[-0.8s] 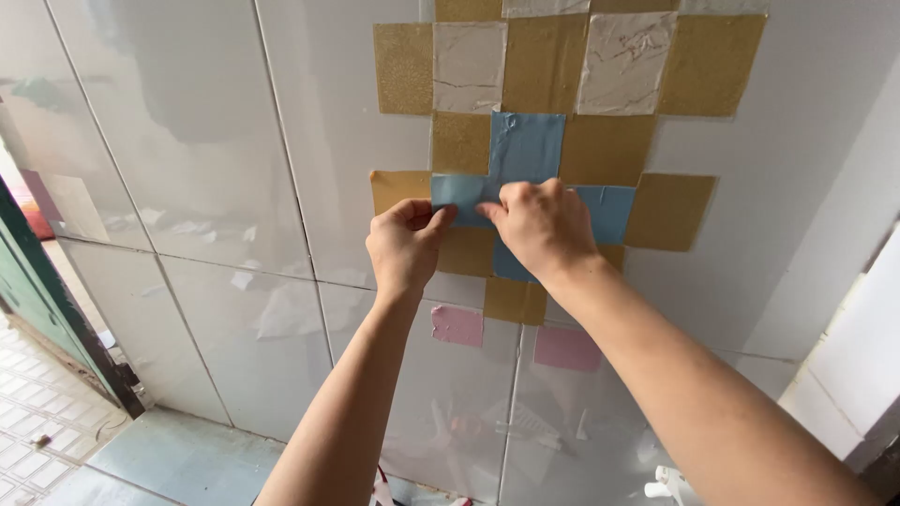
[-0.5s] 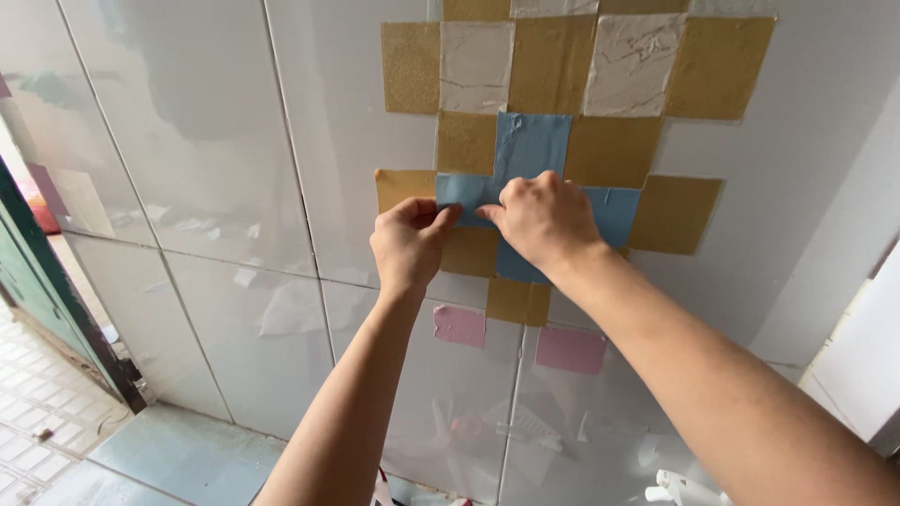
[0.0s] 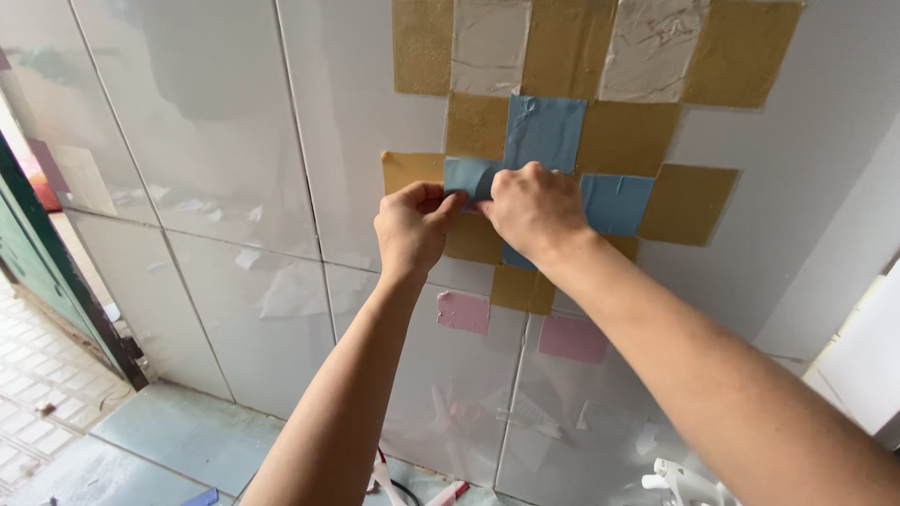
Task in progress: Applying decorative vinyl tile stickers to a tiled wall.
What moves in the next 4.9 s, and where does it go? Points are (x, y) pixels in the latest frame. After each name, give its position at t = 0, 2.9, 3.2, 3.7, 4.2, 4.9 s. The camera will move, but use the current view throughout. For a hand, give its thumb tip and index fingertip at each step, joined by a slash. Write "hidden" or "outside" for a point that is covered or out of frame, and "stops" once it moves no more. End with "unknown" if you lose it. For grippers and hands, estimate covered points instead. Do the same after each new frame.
blue square vinyl sticker: (471, 180) (498, 190) stops
white slotted plastic scraper: hidden hidden (421, 255) (421, 195) (417, 180) (467, 261)
right hand: (477, 209)/(509, 202) (521, 253)/(501, 188) (521, 251)/(499, 203) (532, 248)/(506, 210) (541, 254)/(510, 215) (497, 267)/(482, 245)

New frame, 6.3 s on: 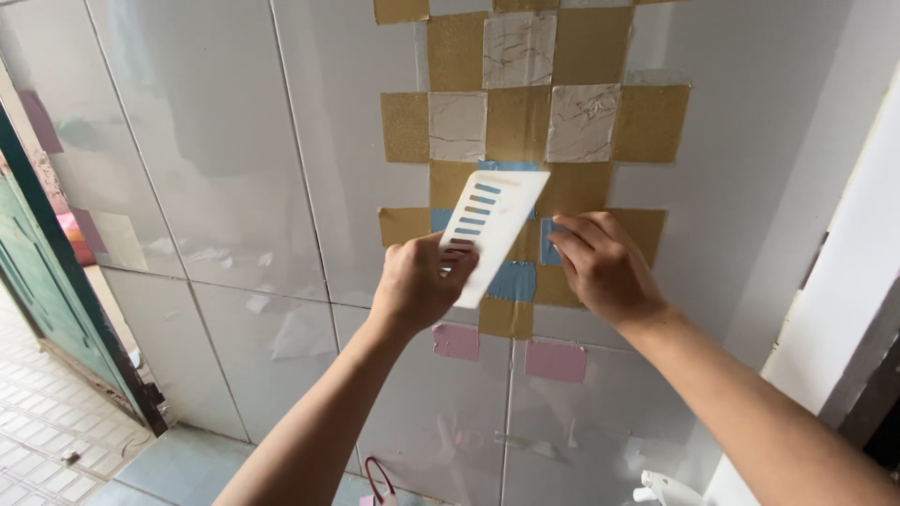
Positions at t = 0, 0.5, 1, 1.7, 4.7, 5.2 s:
white slotted plastic scraper: (488, 228) (480, 263) (481, 251) (531, 201) (414, 310) (445, 305)
left hand: (466, 256)/(462, 251) (459, 289)/(451, 270) (464, 276)/(453, 260) (509, 225)/(496, 217) (398, 335)/(392, 335) (417, 330)/(399, 332)
right hand: (562, 247)/(554, 238) (560, 226)/(557, 229) (568, 230)/(557, 233) (554, 240)/(555, 235) unknown

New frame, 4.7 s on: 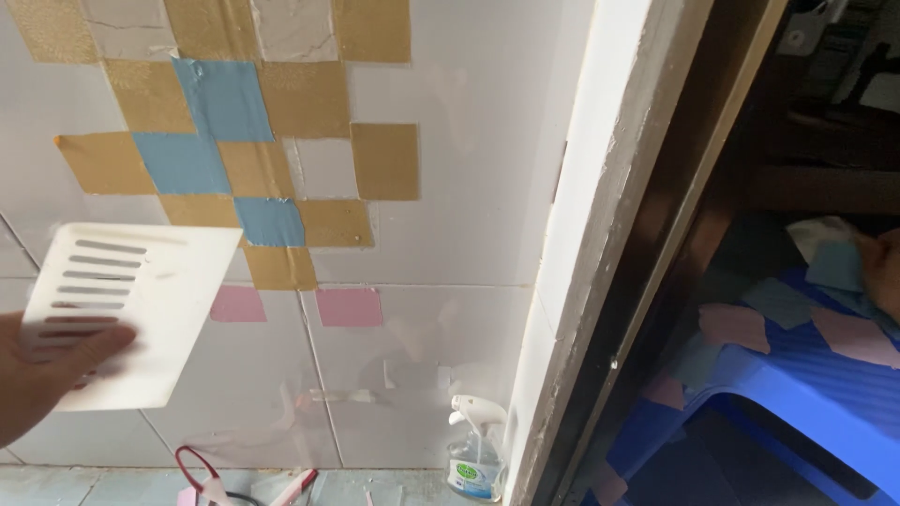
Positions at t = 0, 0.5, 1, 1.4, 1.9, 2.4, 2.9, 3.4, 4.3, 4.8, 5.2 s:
white slotted plastic scraper: (129, 309) (135, 306) (147, 277) (276, 336) outside outside stops
bunch of blue vinyl stickers: hidden hidden hidden (459, 226) (215, 382) outside outside outside outside outside outside
blue square vinyl sticker: hidden hidden hidden hidden hidden (222, 445) (270, 464) outside outside outside outside
cream patterned vinyl sticker: hidden hidden hidden hidden (249, 233) (232, 398) (289, 421) (286, 462) outside outside outside
left hand: (127, 340)/(129, 339) (119, 341)/(98, 345) (143, 319)/(122, 315) (254, 366)/(230, 352) outside outside outside outside outside outside outside

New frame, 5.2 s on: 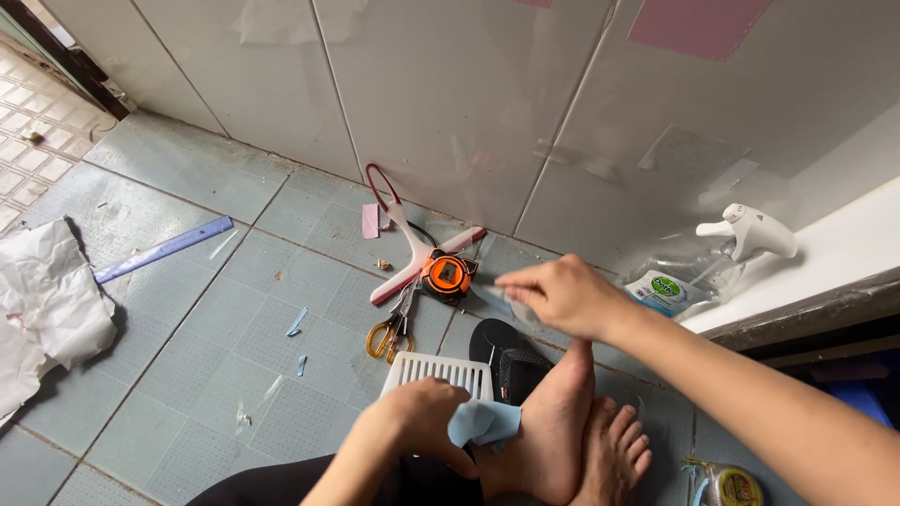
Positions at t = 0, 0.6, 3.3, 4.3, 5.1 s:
bunch of blue vinyl stickers: (482, 422) (468, 376) hidden (462, 412) (462, 412)
blue square vinyl sticker: (492, 298) (528, 353) stops
cream patterned vinyl sticker: (535, 323) (546, 341) stops
blue square vinyl sticker: hidden hidden (517, 224) (507, 350) (483, 305)
left hand: (463, 474)/(464, 403) (437, 377)/(431, 381) unknown
right hand: (508, 293)/(498, 280) (513, 313)/(492, 262) (551, 215)/(536, 205) (518, 334)/(482, 289) (529, 268)/(511, 258)

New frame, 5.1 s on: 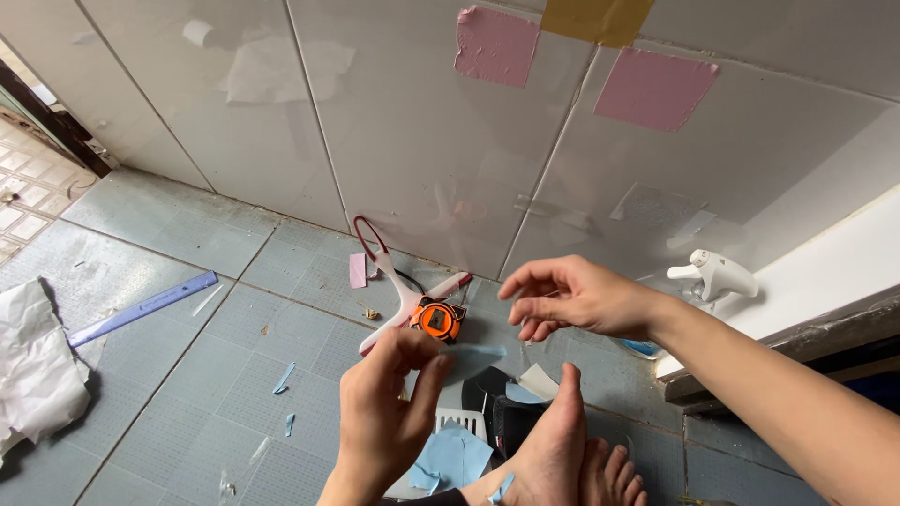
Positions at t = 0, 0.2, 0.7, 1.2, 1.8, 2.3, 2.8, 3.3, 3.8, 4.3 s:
white slotted plastic scraper: (454, 427) (454, 427) (454, 427) (454, 427) (454, 427) (431, 422) (426, 388) stops
blue square vinyl sticker: (475, 351) (475, 383) (483, 381) (491, 384) (485, 343) (506, 323) (524, 327) (517, 338) (506, 374) (507, 399)
left hand: (449, 371)/(438, 365) (468, 367)/(443, 356) (483, 389)/(460, 364) (489, 396)/(468, 373) (444, 358)/(427, 344) (404, 422)/(387, 422) (405, 403)/(393, 393) outside outside unknown
right hand: (517, 313)/(499, 303) (506, 360)/(479, 330) (515, 388)/(517, 362) (528, 396)/(541, 365) (514, 332)/(513, 330) (536, 325)/(546, 312) (556, 333)/(574, 323) (552, 345)/(575, 332) (548, 380)/(558, 366) (549, 393)/(563, 376)

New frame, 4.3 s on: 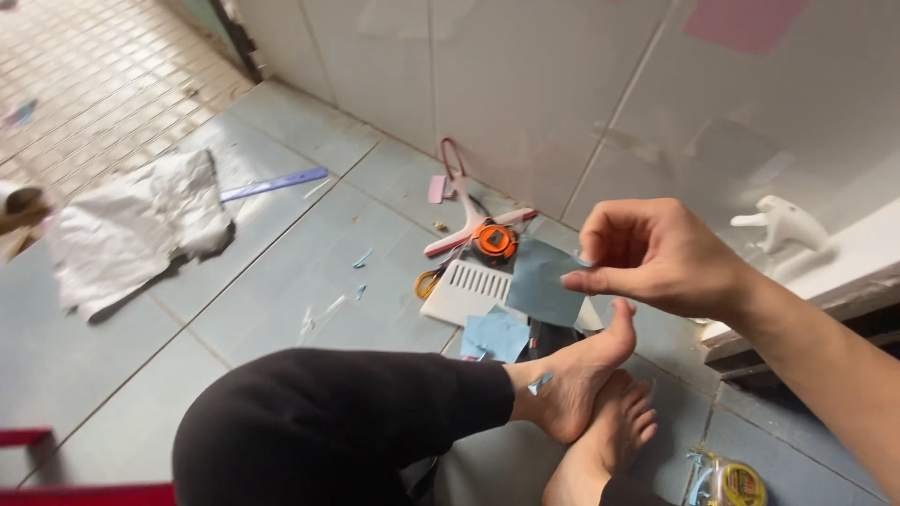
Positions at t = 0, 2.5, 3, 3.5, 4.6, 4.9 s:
blue square vinyl sticker: (547, 282) outside outside outside outside outside
right hand: (585, 284)/(601, 272) outside outside outside outside outside

